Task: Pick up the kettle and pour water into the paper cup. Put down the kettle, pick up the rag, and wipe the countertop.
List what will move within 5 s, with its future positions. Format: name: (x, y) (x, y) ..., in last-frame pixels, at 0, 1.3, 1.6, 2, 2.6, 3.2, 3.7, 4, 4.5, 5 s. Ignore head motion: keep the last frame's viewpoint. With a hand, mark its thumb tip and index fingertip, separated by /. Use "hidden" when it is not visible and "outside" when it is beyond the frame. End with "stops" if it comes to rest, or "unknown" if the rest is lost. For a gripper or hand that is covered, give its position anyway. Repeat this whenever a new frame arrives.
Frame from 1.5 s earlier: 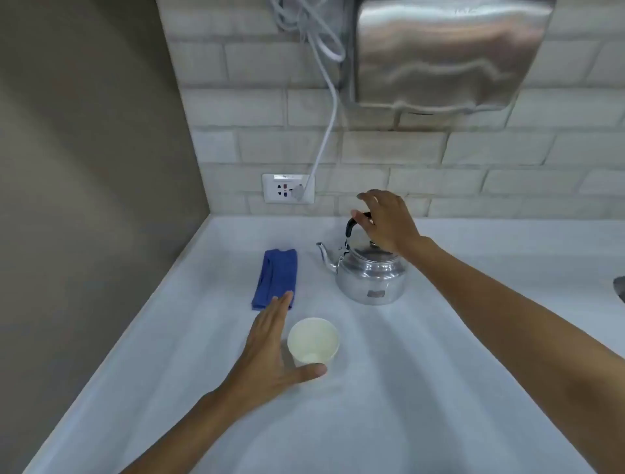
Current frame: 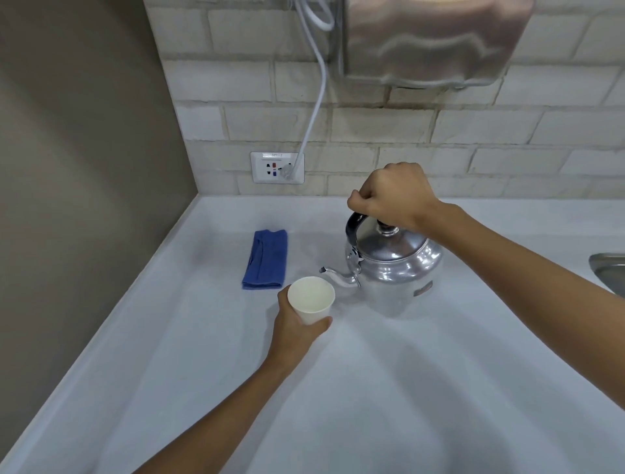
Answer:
silver kettle with black handle: (394, 266) (398, 248) (401, 244) (404, 244) (405, 242) (408, 244) (407, 250) (397, 264) (370, 250) (364, 249)
right hand: (358, 192)/(390, 201) (338, 195)/(364, 198) (342, 192)/(364, 193) (343, 190)/(368, 192) (342, 189)/(367, 193) (347, 189)/(371, 192) (350, 189)/(379, 194) (356, 196)/(386, 206) (365, 183)/(376, 196) (361, 189)/(366, 200)

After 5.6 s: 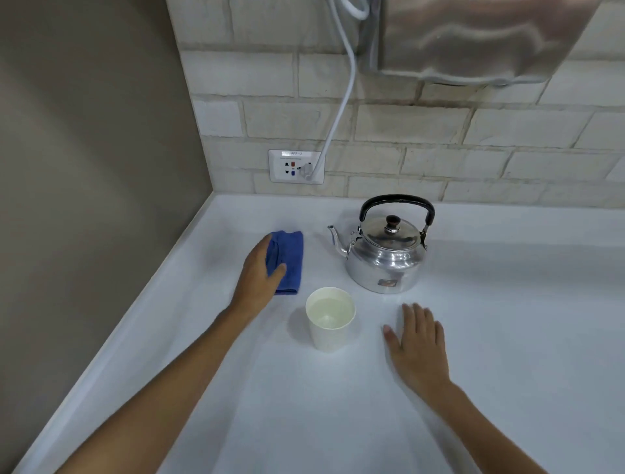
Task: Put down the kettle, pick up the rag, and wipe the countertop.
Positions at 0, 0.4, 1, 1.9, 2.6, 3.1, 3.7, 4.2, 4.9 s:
folded blue rag: (285, 262) (283, 262) (291, 291) (223, 389) (270, 438) (335, 446) (406, 421) (414, 388) (442, 320)
left hand: (282, 262)/(269, 233) (297, 255)/(288, 239) (292, 286)/(293, 267) (239, 384)/(234, 350) (292, 442)/(285, 396) (331, 421)/(325, 375) (286, 379)/(271, 344) (284, 397)/(272, 345) (285, 378)/(274, 342)
right hand: (389, 324)/(408, 302) (387, 326)/(405, 301) (386, 327)/(404, 303) (387, 328)/(404, 305) (386, 328)/(403, 305) (384, 342)/(400, 312) (403, 424)/(397, 388) (408, 380)/(401, 341) (437, 315)/(438, 290)

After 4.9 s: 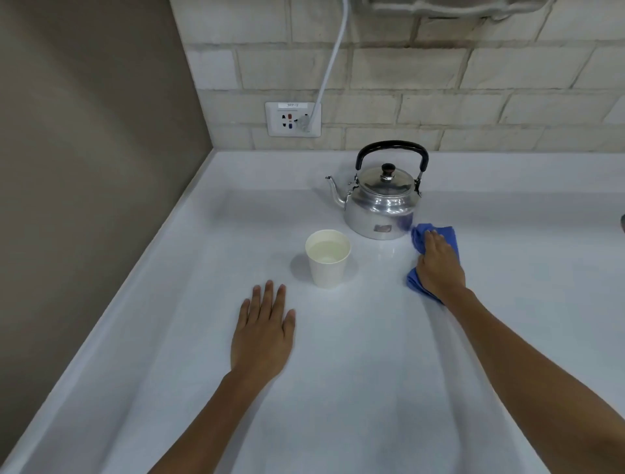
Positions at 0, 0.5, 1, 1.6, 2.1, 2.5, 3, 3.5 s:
folded blue rag: (434, 261) (460, 288) (345, 359) (325, 359) (278, 293) (261, 251) (293, 231) (294, 222)
left hand: (289, 310)/(278, 280) (288, 311)/(277, 280) (286, 309)/(274, 279) (342, 354)/(332, 340) (293, 283)/(287, 268) (272, 242)/(267, 225) (305, 223)/(307, 207) (308, 214)/(307, 197)
right hand: (428, 256)/(431, 233) (458, 281)/(459, 254) (330, 334)/(339, 300) (386, 272)/(393, 252) (385, 271)/(393, 250) stops

